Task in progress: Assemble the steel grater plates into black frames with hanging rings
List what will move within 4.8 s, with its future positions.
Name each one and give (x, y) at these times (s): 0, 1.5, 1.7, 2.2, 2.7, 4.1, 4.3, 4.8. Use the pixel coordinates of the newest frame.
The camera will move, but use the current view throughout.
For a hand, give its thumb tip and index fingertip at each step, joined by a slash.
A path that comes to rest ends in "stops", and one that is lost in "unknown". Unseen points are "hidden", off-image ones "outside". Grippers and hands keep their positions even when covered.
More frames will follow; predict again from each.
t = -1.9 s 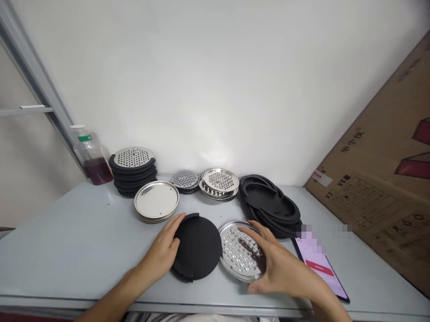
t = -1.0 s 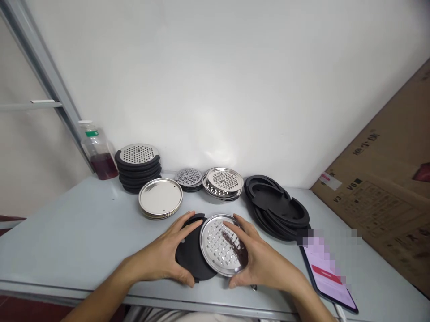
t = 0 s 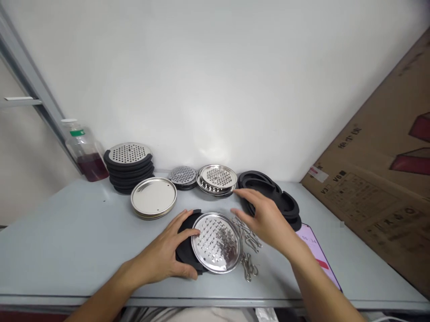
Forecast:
slotted steel cover plate: (218, 176) (234, 194) (231, 222) (222, 239) (220, 240) (215, 240) (215, 240) (210, 238)
right hand: (234, 210)/(231, 192) (263, 196)/(260, 190) (255, 208)/(248, 207) (239, 223)/(235, 221) (239, 275)/(233, 225) (228, 277)/(224, 230) (228, 275)/(223, 230) (223, 275)/(218, 231)

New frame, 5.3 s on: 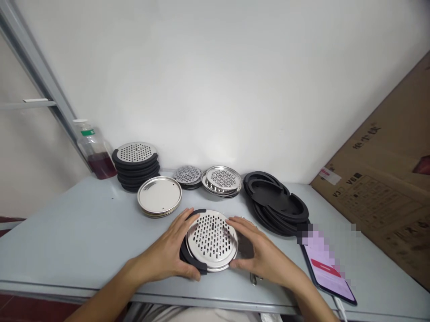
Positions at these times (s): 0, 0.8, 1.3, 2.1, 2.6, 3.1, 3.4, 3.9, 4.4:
black round plastic frame: (199, 242) (200, 243) (202, 242) (201, 240) (204, 238) (203, 230) (206, 234) (209, 246) (209, 247)
slotted steel cover plate: (212, 239) (208, 239) (208, 239) (208, 238) (210, 235) (210, 217) hidden hidden hidden
left hand: (198, 281)/(198, 215) (198, 279)/(195, 212) (198, 279)/(197, 212) (195, 280)/(206, 229) (200, 270)/(211, 237) (188, 230)/(195, 217) (186, 219)/(190, 204) (192, 234)/(196, 216) (191, 235)/(196, 221)
right hand: (232, 266)/(227, 221) (223, 268)/(222, 216) (224, 268)/(224, 215) (246, 224)/(240, 221) (243, 229)/(234, 219) (232, 229)/(226, 212) (233, 224)/(228, 208) (225, 238)/(219, 218) (224, 239)/(218, 222)

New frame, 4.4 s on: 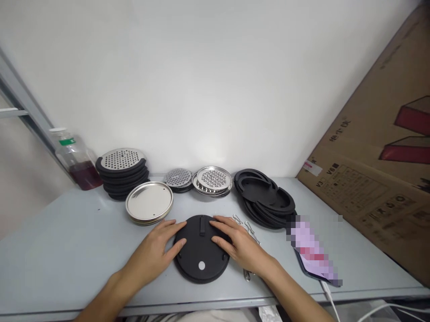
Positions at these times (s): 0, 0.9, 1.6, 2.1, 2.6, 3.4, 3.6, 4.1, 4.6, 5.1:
small metal snap clip: hidden hidden hidden hidden (231, 223) (232, 218) (232, 217) (233, 217) (233, 217) (207, 207)
small metal hanging ring: hidden hidden hidden hidden (228, 238) (228, 238) (228, 238) (230, 237) (231, 234) (196, 211)
left hand: (183, 239)/(188, 223) (204, 262)/(210, 221) (204, 262)/(210, 221) (204, 262)/(210, 221) (205, 261)/(211, 221) (216, 251)/(218, 226) (228, 241)/(228, 233) (229, 240)/(230, 238) (232, 230)/(229, 228) (200, 211)/(199, 215)
right hand: (216, 239)/(210, 222) (233, 231)/(226, 230) (229, 234)/(226, 233) (243, 231)/(234, 229) (240, 234)/(229, 225) (239, 223)/(234, 220) (239, 223)/(234, 218) (239, 224)/(231, 215) (236, 217)/(229, 206) (208, 208)/(207, 200)

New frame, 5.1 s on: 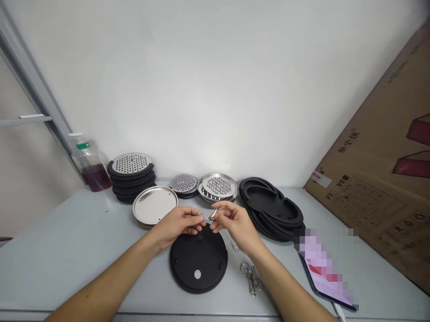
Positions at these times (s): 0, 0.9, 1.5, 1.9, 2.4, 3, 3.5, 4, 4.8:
small metal snap clip: (214, 214) (210, 221) (210, 219) (211, 222) (215, 211) (211, 218) (209, 220) (209, 222) (207, 223)
left hand: (206, 218)/(205, 222) (207, 222)/(210, 219) (208, 217)/(209, 221) (210, 219)/(212, 225) (204, 214)/(206, 213) (206, 221)/(208, 214) (204, 219)/(209, 215) (202, 220)/(205, 223) (201, 218)/(204, 220)
right hand: (215, 215)/(213, 208) (210, 224)/(208, 218) (214, 224)/(206, 216) (216, 226)/(206, 223) (220, 215)/(212, 213) (214, 220)/(206, 220) (212, 222)/(203, 222) (211, 224)/(208, 236) (211, 223)/(204, 230)

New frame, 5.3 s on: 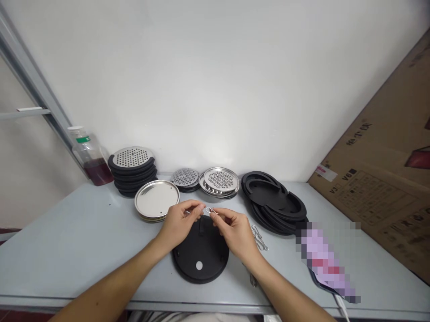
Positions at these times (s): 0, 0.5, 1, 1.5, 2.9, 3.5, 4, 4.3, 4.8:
left hand: (205, 207)/(207, 209) (207, 216)/(212, 215) (202, 211)/(208, 209) (197, 212)/(204, 211) (197, 217)/(204, 214) (197, 217)/(204, 216) (197, 217)/(204, 219) stops
right hand: (213, 214)/(209, 213) (209, 222)/(214, 211) (214, 213)/(208, 211) (210, 215)/(204, 214) (212, 220)/(204, 220) (212, 221)/(204, 221) (211, 221)/(205, 223) (211, 221)/(208, 227) (212, 221)/(209, 227)

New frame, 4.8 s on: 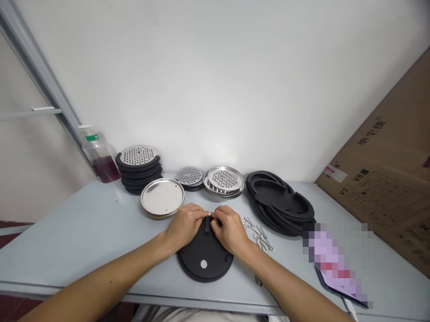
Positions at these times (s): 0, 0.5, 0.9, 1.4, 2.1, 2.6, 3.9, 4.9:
black round plastic frame: (205, 248) (205, 248) (205, 248) (205, 248) (210, 253) (211, 256) (208, 255) (213, 238)
slotted steel cover plate: hidden hidden hidden hidden hidden hidden (208, 246) (213, 231)
small metal snap clip: (211, 214) (211, 214) (212, 214) (213, 211) (214, 210) (215, 209) (204, 204) hidden
left hand: (203, 216)/(211, 217) (205, 215)/(214, 216) (205, 216)/(213, 216) (202, 212)/(208, 208) (217, 214)/(220, 214) (216, 206)/(218, 213) (211, 197)/(214, 199) (206, 195)/(210, 193)
right hand: (216, 219)/(214, 225) (218, 219)/(213, 221) (219, 219)/(214, 221) (219, 211)/(213, 206) (219, 210)/(217, 210) (223, 198)/(217, 198) (213, 225)/(206, 216) (220, 214)/(212, 199)

